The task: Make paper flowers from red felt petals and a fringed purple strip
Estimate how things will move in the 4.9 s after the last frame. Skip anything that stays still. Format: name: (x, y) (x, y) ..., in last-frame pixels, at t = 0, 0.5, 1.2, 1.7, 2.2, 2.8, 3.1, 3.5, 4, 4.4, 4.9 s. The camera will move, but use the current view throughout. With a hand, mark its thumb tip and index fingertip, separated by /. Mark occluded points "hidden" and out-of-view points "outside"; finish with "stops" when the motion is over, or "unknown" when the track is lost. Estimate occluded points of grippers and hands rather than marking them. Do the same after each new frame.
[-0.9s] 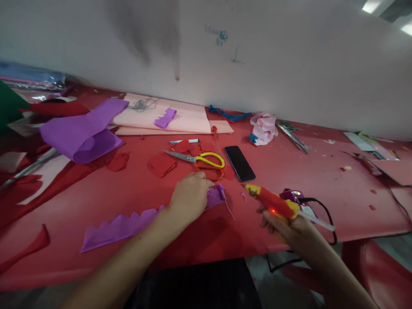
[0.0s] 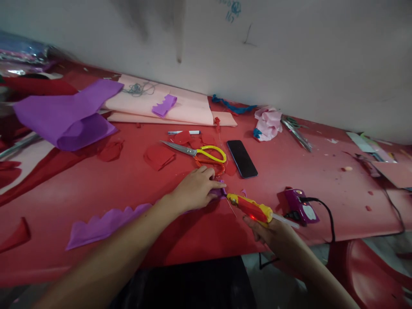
yellow and red hot glue gun: (254, 209) (255, 209) (251, 215) (252, 214) (282, 182) (270, 179) stops
long fringed purple strip: (142, 213) (143, 213) (144, 213) (143, 214) (143, 214) (147, 214) (147, 212) (145, 209) (177, 203) (181, 201) (182, 201)
left hand: (218, 194)/(225, 187) (219, 200)/(225, 187) (218, 208)/(224, 187) (218, 209)/(224, 187) (218, 207)/(225, 178) (211, 186)/(212, 187) (209, 184)/(212, 187) (214, 177)/(212, 178) (215, 162)/(213, 160) (216, 165)/(216, 164) (218, 170)/(219, 169)
right hand: (246, 216)/(251, 231) (246, 216)/(253, 234) (242, 223)/(253, 246) (244, 221)/(259, 245) (272, 187)/(272, 187) (235, 194)/(232, 195) (231, 197)/(227, 197) (232, 188)/(228, 189) (223, 168)/(218, 167) (221, 169)/(215, 168) (220, 173)/(217, 172)

